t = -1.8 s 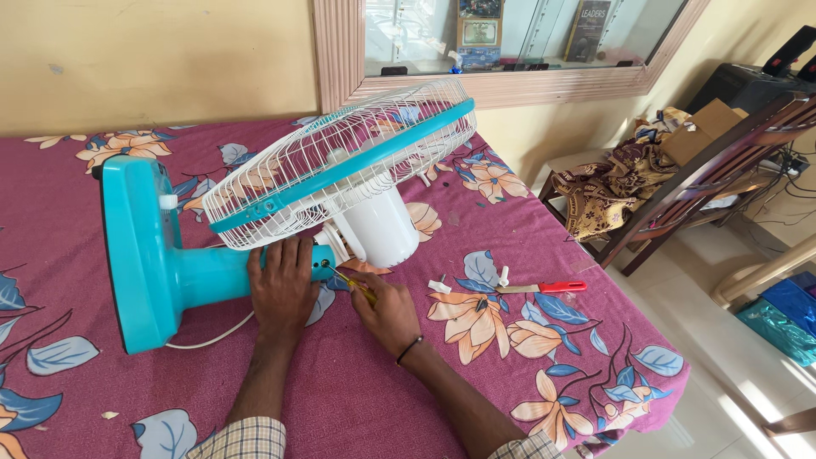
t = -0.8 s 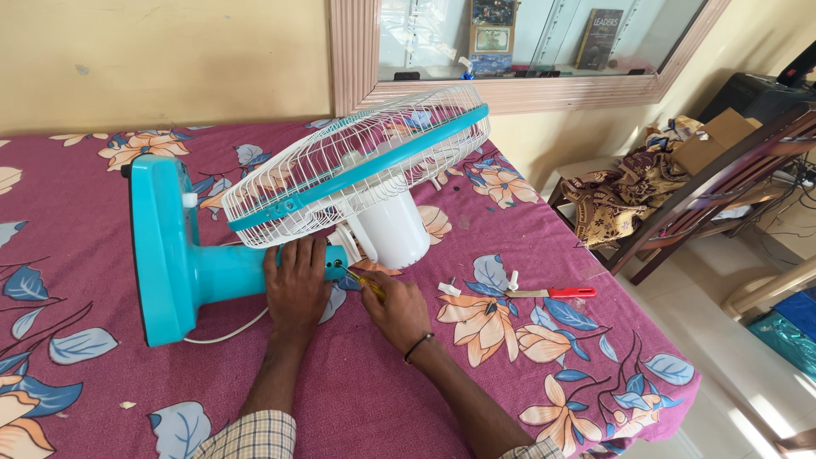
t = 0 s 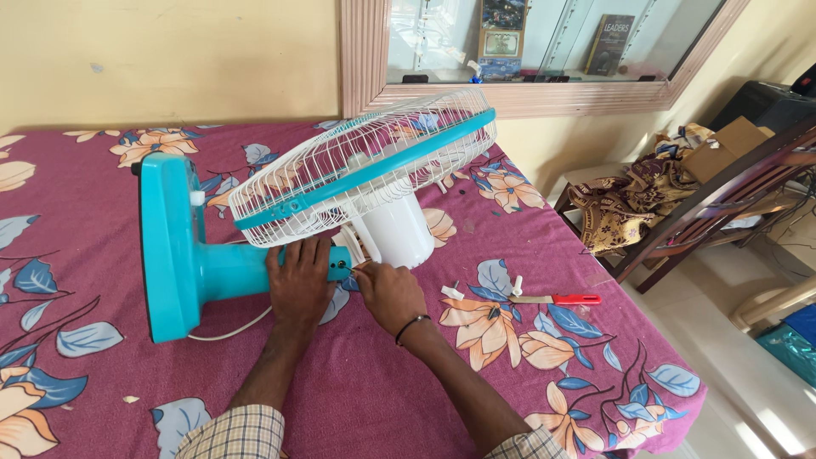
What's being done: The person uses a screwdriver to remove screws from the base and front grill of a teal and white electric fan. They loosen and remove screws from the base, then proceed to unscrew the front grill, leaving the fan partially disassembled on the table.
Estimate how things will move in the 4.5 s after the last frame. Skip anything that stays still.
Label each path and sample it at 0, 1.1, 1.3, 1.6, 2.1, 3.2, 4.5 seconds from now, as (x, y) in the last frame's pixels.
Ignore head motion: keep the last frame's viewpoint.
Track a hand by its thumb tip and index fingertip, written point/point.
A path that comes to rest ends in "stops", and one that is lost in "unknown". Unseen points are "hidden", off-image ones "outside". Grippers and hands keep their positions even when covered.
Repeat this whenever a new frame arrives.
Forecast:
yellow-handled screwdriver: (365, 270) (377, 283) (385, 276) (369, 286) (367, 282) (359, 273) (367, 281)
left hand: (332, 269)/(324, 242) (334, 284)/(325, 241) (334, 281)/(315, 268) (283, 275)/(286, 290) (295, 271)/(295, 267) (296, 264)/(302, 260) (296, 265)/(298, 260)
right hand: (357, 274)/(360, 275) (380, 292)/(367, 264) (385, 285)/(387, 280) (379, 290)/(374, 302) (376, 284)/(376, 292) (368, 276)/(366, 268) (382, 284)/(376, 291)

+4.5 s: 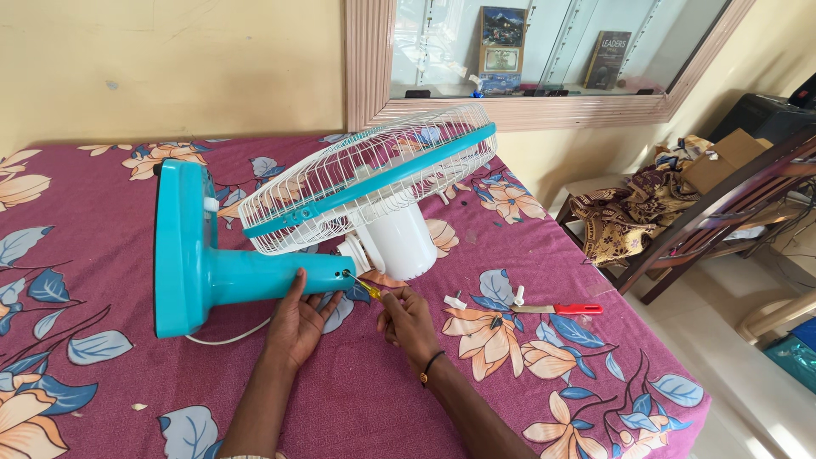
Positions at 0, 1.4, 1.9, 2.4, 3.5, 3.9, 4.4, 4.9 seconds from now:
yellow-handled screwdriver: (371, 289) (386, 280) (382, 288) (378, 289) (399, 277) (386, 286) stops
left hand: (303, 274)/(304, 270) (303, 274)/(303, 270) (304, 274)/(305, 270) (304, 273)/(306, 270) (323, 279)/(335, 273) stops
right hand: (387, 292)/(380, 300) (391, 293)/(391, 278) (389, 284)/(385, 290) (376, 291)/(379, 286) (400, 280)/(398, 273) (391, 289)/(388, 285) (388, 288)/(387, 281) (382, 289)/(386, 279)

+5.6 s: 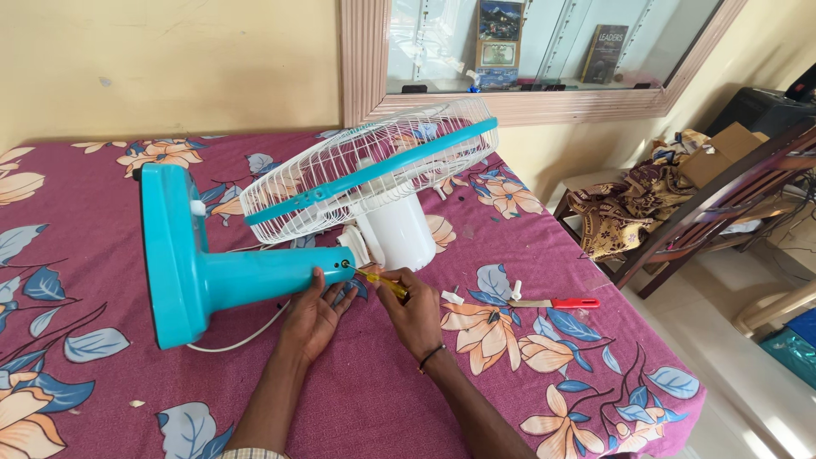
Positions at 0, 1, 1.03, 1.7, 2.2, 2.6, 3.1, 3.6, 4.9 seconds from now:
right hand: (380, 285)/(383, 280) (379, 289)/(379, 277) (382, 287)/(379, 276) (381, 275)/(392, 270) (376, 276)/(382, 263) (382, 273)/(386, 266) (382, 277)/(383, 274) (373, 284)/(381, 276) (389, 273)/(386, 269)

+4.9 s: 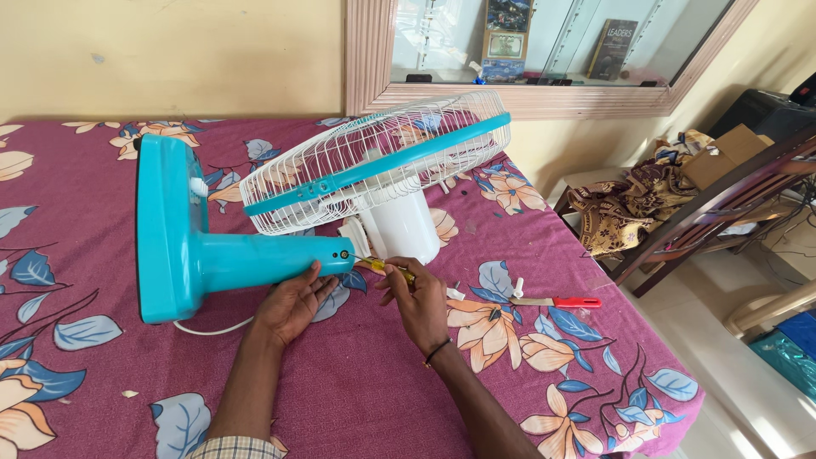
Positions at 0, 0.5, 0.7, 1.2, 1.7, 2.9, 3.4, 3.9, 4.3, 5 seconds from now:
yellow-handled screwdriver: (381, 265) (376, 267) (369, 270) (371, 269) (374, 262) (379, 266) (376, 259) (363, 259) (397, 251) (377, 260)
right hand: (390, 268)/(387, 263) (381, 273)/(381, 268) (373, 276)/(378, 267) (369, 273)/(374, 268) (380, 264)/(381, 258) (387, 265)/(385, 263) (379, 259)/(383, 252) (390, 265)/(367, 252) (402, 252)/(405, 252) (380, 257)/(388, 259)

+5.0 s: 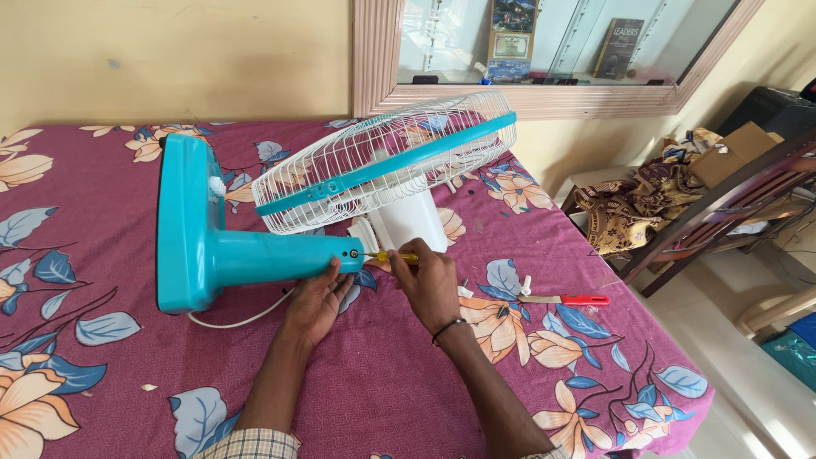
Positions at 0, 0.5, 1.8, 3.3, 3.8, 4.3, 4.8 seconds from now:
right hand: (391, 253)/(398, 255) (391, 258)/(379, 250) (387, 246)/(395, 249) (384, 248)/(399, 247) (384, 263)/(382, 251) (404, 252)/(409, 241) (394, 251)/(399, 250)

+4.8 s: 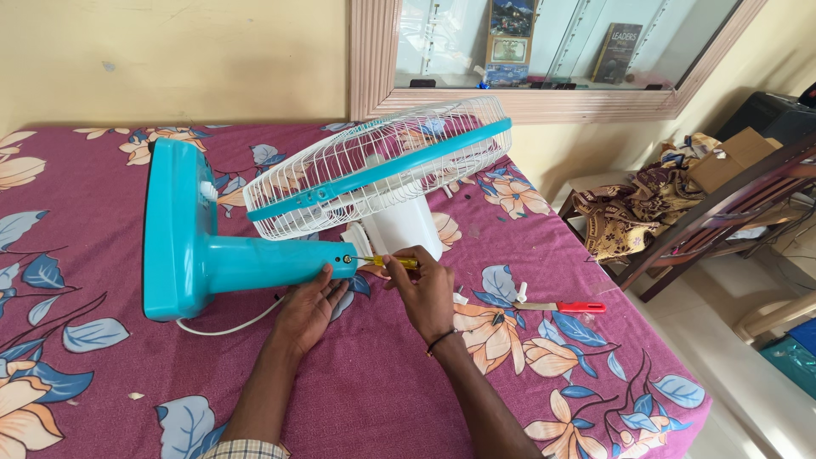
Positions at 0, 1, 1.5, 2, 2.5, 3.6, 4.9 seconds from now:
yellow-handled screwdriver: (384, 260) (364, 264) (375, 261) (389, 262) (385, 264) (373, 260) (384, 256)
right hand: (388, 259)/(393, 258) (389, 276)/(367, 265) (396, 274)/(380, 269) (397, 256)/(397, 262) (390, 258)/(391, 263) (402, 271)/(373, 264) (392, 248)/(397, 253)

